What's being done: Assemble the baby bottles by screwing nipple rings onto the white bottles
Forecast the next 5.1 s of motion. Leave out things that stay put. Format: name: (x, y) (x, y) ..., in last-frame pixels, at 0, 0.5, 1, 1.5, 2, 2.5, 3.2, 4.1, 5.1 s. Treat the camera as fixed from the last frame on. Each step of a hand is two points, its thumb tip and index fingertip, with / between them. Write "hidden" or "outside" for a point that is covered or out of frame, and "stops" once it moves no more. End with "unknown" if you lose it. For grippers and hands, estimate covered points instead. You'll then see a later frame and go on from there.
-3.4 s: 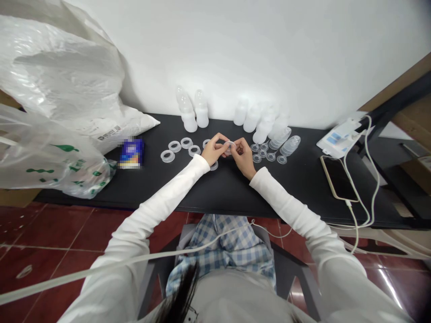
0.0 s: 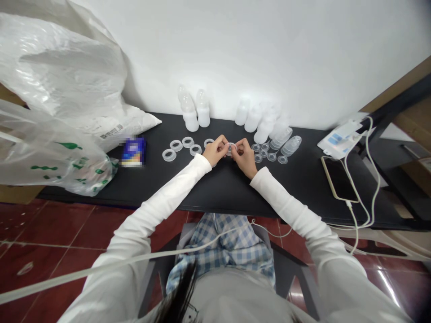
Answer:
translucent screw ring: (230, 148) (231, 146) (233, 144) (266, 140) (270, 137) (240, 136) (236, 144) (242, 141) (242, 143)
clear silicone nipple: (230, 150) (233, 142) (234, 144) (267, 141) (270, 138) (246, 137) (242, 144) (249, 142) (249, 144)
white baby bottle: (241, 113) (241, 113) (241, 113) (241, 113) (242, 113) (225, 132) (218, 144) (223, 140) (227, 142)
left hand: (232, 145)/(227, 147) (230, 143)/(229, 141) (223, 149)/(228, 139) (235, 130)/(233, 118) (241, 123)/(236, 113) (218, 137)/(223, 127) (211, 128)/(214, 139) (224, 149)/(222, 132) (222, 148)/(226, 136)
right hand: (230, 146)/(236, 149) (237, 142)/(236, 141) (230, 147)/(238, 143) (257, 132)/(262, 136) (264, 130)/(268, 129) (244, 140)/(244, 135) (242, 147)/(239, 150) (247, 142)/(244, 142) (238, 149)/(240, 140)

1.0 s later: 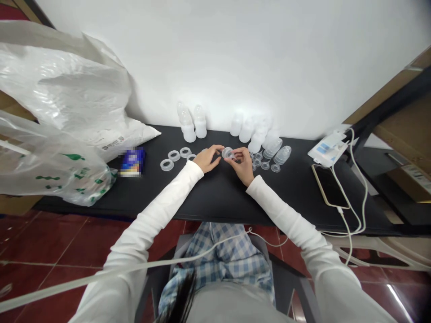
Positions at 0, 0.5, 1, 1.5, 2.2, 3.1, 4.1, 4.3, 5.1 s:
translucent screw ring: (228, 153) (258, 149) (262, 147) (235, 146) (230, 154) (236, 151) (237, 153) (236, 155) (233, 147)
clear silicone nipple: (229, 153) (259, 150) (262, 148) (240, 147) (236, 154) (242, 152) (243, 154) (242, 156) (239, 147)
white baby bottle: (236, 125) (236, 125) (236, 125) (220, 143) (213, 154) (218, 150) (222, 152) (222, 152) (217, 147)
clear dome cap: (285, 153) (285, 153) (285, 153) (285, 153) (285, 153) (285, 153) (285, 153) (285, 153) (282, 140)
left hand: (219, 158)/(224, 149) (230, 140)/(228, 130) (236, 134)/(231, 125) (214, 147)/(218, 138) (207, 139)/(210, 149) (219, 158)/(217, 143) (218, 157)/(221, 146) (215, 156)/(221, 148) (216, 154)/(215, 142)
right hand: (225, 157)/(232, 153) (249, 143)/(255, 146) (256, 141)/(260, 140) (238, 150)/(238, 146) (237, 156)/(233, 160) (241, 152)/(238, 151) (233, 158)/(235, 150) (233, 158)/(234, 151) (274, 134)/(278, 130)

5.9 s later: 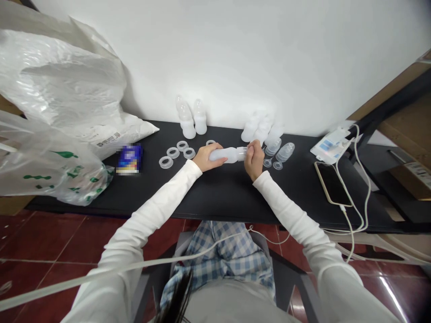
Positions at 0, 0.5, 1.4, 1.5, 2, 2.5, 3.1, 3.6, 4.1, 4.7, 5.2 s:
translucent screw ring: (240, 154) (241, 149) (216, 137) (216, 136) (199, 122) (208, 146) (222, 154) (208, 144) (205, 135) (200, 123) (200, 123)
clear silicone nipple: (246, 154) (236, 146) (221, 135) (221, 136) (199, 113) (206, 151) (220, 159) hidden hidden (200, 114) (200, 114)
white baby bottle: (224, 155) (226, 148) (204, 138) (204, 139) (200, 134) (215, 134) (227, 143) (214, 139) (201, 135) stops
clear dome cap: (247, 153) (247, 149) (221, 135) (222, 136) (199, 111) (205, 152) (219, 160) hidden hidden (200, 112) (200, 112)
translucent screw ring: (216, 159) (216, 159) (216, 159) (216, 159) (216, 159) (216, 159) (216, 159) (216, 159) (216, 159) (216, 159) (228, 144)
left hand: (226, 159)/(223, 152) (226, 155)/(224, 139) (204, 142)/(200, 134) (203, 142)/(199, 134) (203, 139)/(198, 139) (197, 141)/(195, 137) (212, 156)/(229, 148) (212, 146)/(211, 133) (203, 106)/(201, 112) (228, 160)/(228, 157) (223, 138)/(223, 144)
right hand: (251, 145)/(246, 150) (251, 141)/(247, 143) (238, 154)/(239, 154) (240, 153)/(243, 154) (246, 155)/(244, 153) (248, 154)/(241, 151) (243, 152)/(238, 151) (244, 152)/(239, 151) (244, 151)/(237, 150) (244, 149)/(239, 148) (246, 148)/(245, 149)

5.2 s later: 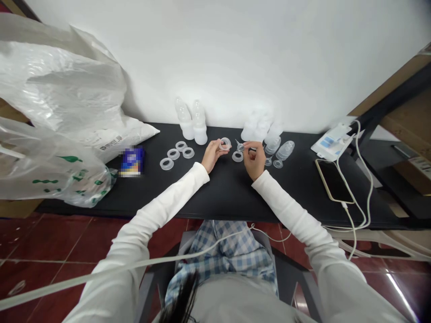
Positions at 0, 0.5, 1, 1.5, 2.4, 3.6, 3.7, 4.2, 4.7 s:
translucent screw ring: (225, 144) (230, 150) (230, 151) (227, 155) stops
clear silicone nipple: (240, 145) (233, 151) (233, 152) (230, 156) stops
left hand: (222, 138)/(223, 144) (231, 145)/(232, 145) (233, 149)/(232, 146) (233, 151)/(230, 151) (233, 153)/(224, 150) stops
right hand: (245, 147)/(244, 148) (237, 151)/(237, 152) (234, 150)/(236, 143) (229, 152)/(233, 153) (230, 152)/(233, 150) (232, 150)/(234, 150) (232, 150)/(234, 151) stops

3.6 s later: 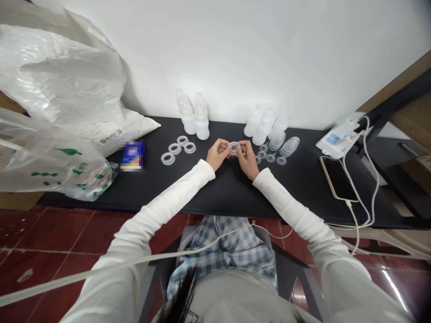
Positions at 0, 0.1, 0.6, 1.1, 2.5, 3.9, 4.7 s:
translucent screw ring: (234, 147) (234, 147) (233, 150) (233, 149) (234, 147) (250, 142) (244, 140)
clear silicone nipple: (234, 150) (234, 150) (233, 152) (233, 151) (234, 149) (255, 142) (250, 139)
white baby bottle: (251, 125) (251, 125) (251, 125) (251, 125) (251, 125) hidden (226, 145)
right hand: (235, 146)/(237, 146) (235, 146)/(237, 147) (233, 147)/(238, 150) (234, 147)/(239, 150) (233, 149)/(237, 147) (253, 138)/(255, 139) (253, 137)/(253, 137)

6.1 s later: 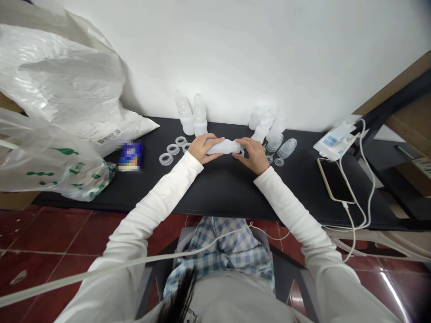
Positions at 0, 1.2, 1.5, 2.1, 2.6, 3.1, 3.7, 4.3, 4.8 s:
translucent screw ring: (236, 147) (237, 153) (236, 151) (238, 150) (235, 140) (232, 138) (241, 150) (245, 148) (208, 117)
clear silicone nipple: (242, 148) (243, 154) (241, 152) (244, 151) (242, 140) (240, 137) (248, 149) (230, 129) (214, 112)
white baby bottle: (221, 147) (222, 149) (222, 148) (223, 148) (219, 141) (218, 140) (225, 152) (231, 149) (196, 125)
clear dome cap: (290, 145) (290, 145) (290, 145) (290, 145) (285, 140) (280, 134) (252, 148) (250, 147) (215, 111)
left hand: (222, 153)/(223, 138) (218, 149)/(224, 145) (217, 148)/(224, 144) (218, 147)/(225, 144) (218, 146)/(221, 135) (219, 145)/(219, 133) (228, 158)/(228, 142) (229, 155)/(233, 144) (202, 132)/(190, 118)
right hand: (233, 153)/(234, 141) (236, 154)/(237, 154) (235, 151)/(235, 151) (233, 157)/(236, 147) (270, 132)/(271, 128) (273, 129)/(277, 126) (247, 144)/(246, 140) (256, 138)/(249, 138) (252, 140)/(248, 139)

